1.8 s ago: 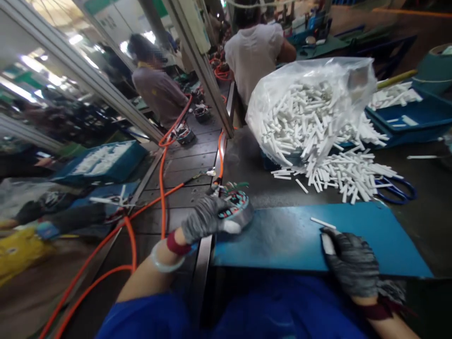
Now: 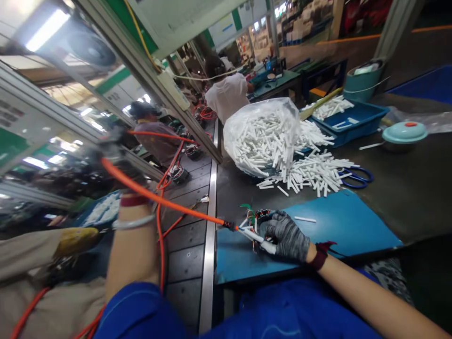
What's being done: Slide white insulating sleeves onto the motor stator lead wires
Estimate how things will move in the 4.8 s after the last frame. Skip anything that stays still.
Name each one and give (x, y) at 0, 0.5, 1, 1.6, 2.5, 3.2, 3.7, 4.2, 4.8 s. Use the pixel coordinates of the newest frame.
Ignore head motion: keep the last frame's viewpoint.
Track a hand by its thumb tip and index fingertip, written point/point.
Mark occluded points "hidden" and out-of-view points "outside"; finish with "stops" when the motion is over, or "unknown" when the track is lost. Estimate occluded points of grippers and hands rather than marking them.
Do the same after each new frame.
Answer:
motor stator with orange cable: (263, 229) (272, 238) (278, 237) (285, 238) (279, 240) (278, 239) (280, 238) (268, 228) (261, 233)
right hand: (261, 241)/(263, 241) (289, 225)/(280, 219) (298, 226)/(291, 215) (291, 224)/(307, 240) (282, 236)/(278, 236) (276, 239)/(273, 238) (293, 227)/(291, 225) (287, 233)/(284, 228) (278, 243)/(273, 239)

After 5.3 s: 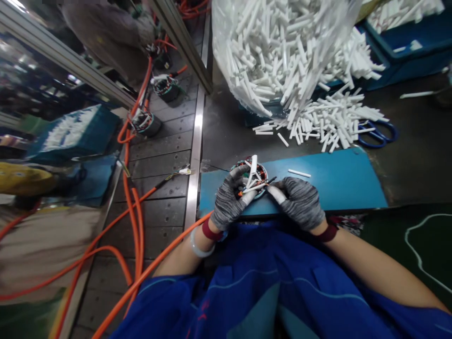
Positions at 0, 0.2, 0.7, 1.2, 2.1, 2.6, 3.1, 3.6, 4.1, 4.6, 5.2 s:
white insulating sleeve: (299, 173) (297, 168) (270, 180) (254, 182) (261, 187) (264, 185) (259, 185) (269, 184) (271, 182) (270, 183) (272, 180)
white insulating sleeve: hidden hidden hidden hidden hidden hidden hidden (286, 142) (300, 188) (282, 187) (276, 187)
left hand: (257, 192)/(248, 169) (255, 193)/(245, 170) (255, 193)/(242, 169) (251, 192)/(242, 168) (257, 196)/(260, 183) (256, 195)/(258, 182) (257, 192)/(256, 180) (256, 194)/(258, 178) (250, 195)/(263, 186) (250, 195)/(261, 187) (249, 194)/(264, 185)
right hand: (271, 187)/(272, 188) (286, 173)/(289, 168) (267, 182)/(262, 178) (248, 185)/(253, 179) (264, 184)/(264, 183) (258, 185)/(264, 183) (253, 180)/(264, 181) (284, 153)/(285, 151) (307, 186)/(300, 184) (289, 192)/(280, 185) (278, 182)/(273, 193)

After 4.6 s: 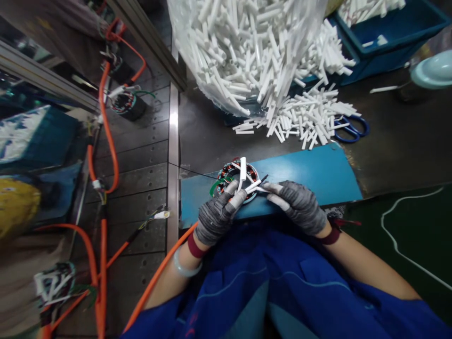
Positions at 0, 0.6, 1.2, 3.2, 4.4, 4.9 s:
motor stator with orange cable: (239, 182) (239, 181) (237, 181) (74, 235) stops
motor stator with orange cable: (127, 103) (127, 103) (127, 103) (115, 121) (259, 202) (242, 189)
left hand: (234, 200)/(244, 191) (232, 199)/(248, 188) (236, 198)/(247, 188) (140, 118)/(130, 111) (246, 184)/(240, 172) (204, 168)/(211, 153)
right hand: (271, 195)/(263, 188) (261, 185)/(257, 196) (253, 180)/(255, 206) (290, 191)/(276, 184) (274, 199)/(269, 190) (233, 206)/(219, 194)

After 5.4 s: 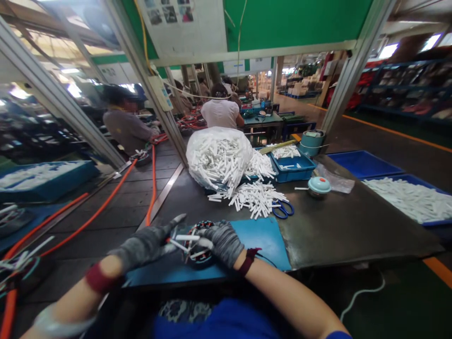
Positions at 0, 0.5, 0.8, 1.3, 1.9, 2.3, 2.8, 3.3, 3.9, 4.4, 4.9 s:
motor stator with orange cable: (200, 245) (209, 243) (209, 242) (212, 245) (214, 247) (215, 246) (210, 244) (205, 245) stops
white insulating sleeve: hidden hidden hidden hidden hidden hidden hidden (255, 214) (222, 236) (218, 245) (216, 241)
left hand: (175, 245)/(185, 220) (201, 237)/(206, 224) (211, 236)/(210, 222) (204, 248)/(212, 248) (206, 245)/(208, 249) (215, 243)/(213, 241) (200, 265)/(204, 240) (207, 263)/(210, 233) (188, 263)/(202, 249) (191, 260)/(205, 245) (193, 263)/(208, 247)
right hand: (199, 239)/(197, 234) (215, 249)/(210, 240) (216, 248)/(214, 236) (209, 243)/(209, 241) (207, 236)/(208, 239) (218, 237)/(218, 236) (225, 249)/(230, 246) (253, 218)/(251, 215) (220, 243)/(217, 238) (218, 243)/(224, 247) (217, 237)/(225, 253)

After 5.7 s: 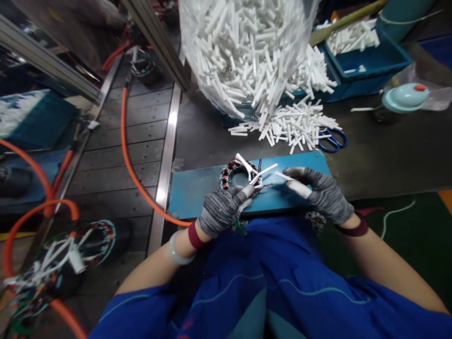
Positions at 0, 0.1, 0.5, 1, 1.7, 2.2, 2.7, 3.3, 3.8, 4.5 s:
motor stator with orange cable: (239, 180) (239, 181) (241, 181) (242, 182) (239, 182) (168, 182) (112, 188) (30, 197) stops
white insulating sleeve: (266, 170) (265, 171) (266, 170) (264, 172) (266, 172) (188, 159) hidden hidden hidden hidden
white insulating sleeve: (285, 177) (285, 180) (272, 185) (261, 193) (264, 190) hidden hidden hidden hidden hidden
left hand: (249, 198)/(253, 185) (248, 198)/(254, 186) (249, 198)/(254, 186) (243, 196)/(250, 188) (232, 213)/(241, 188) (200, 189)/(197, 176) unknown
right hand: (289, 181)/(286, 173) (286, 183)/(281, 177) (278, 186)/(272, 180) (262, 185)/(258, 197) (296, 178)/(291, 183) (288, 187)/(285, 184) (288, 191)/(282, 184) (287, 184)/(286, 181) stops

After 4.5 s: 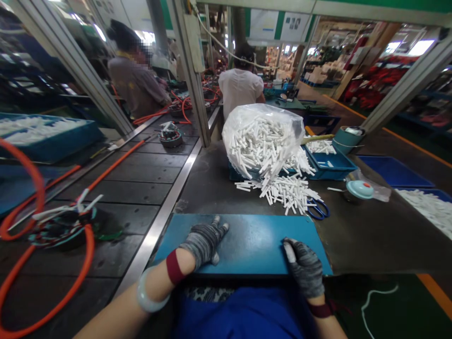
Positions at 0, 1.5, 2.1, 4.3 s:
motor stator with orange cable: (170, 136) (170, 136) (170, 136) (195, 208)
left hand: (212, 265)/(227, 224) (212, 264)/(226, 224) (211, 264)/(226, 223) (211, 233)/(206, 220)

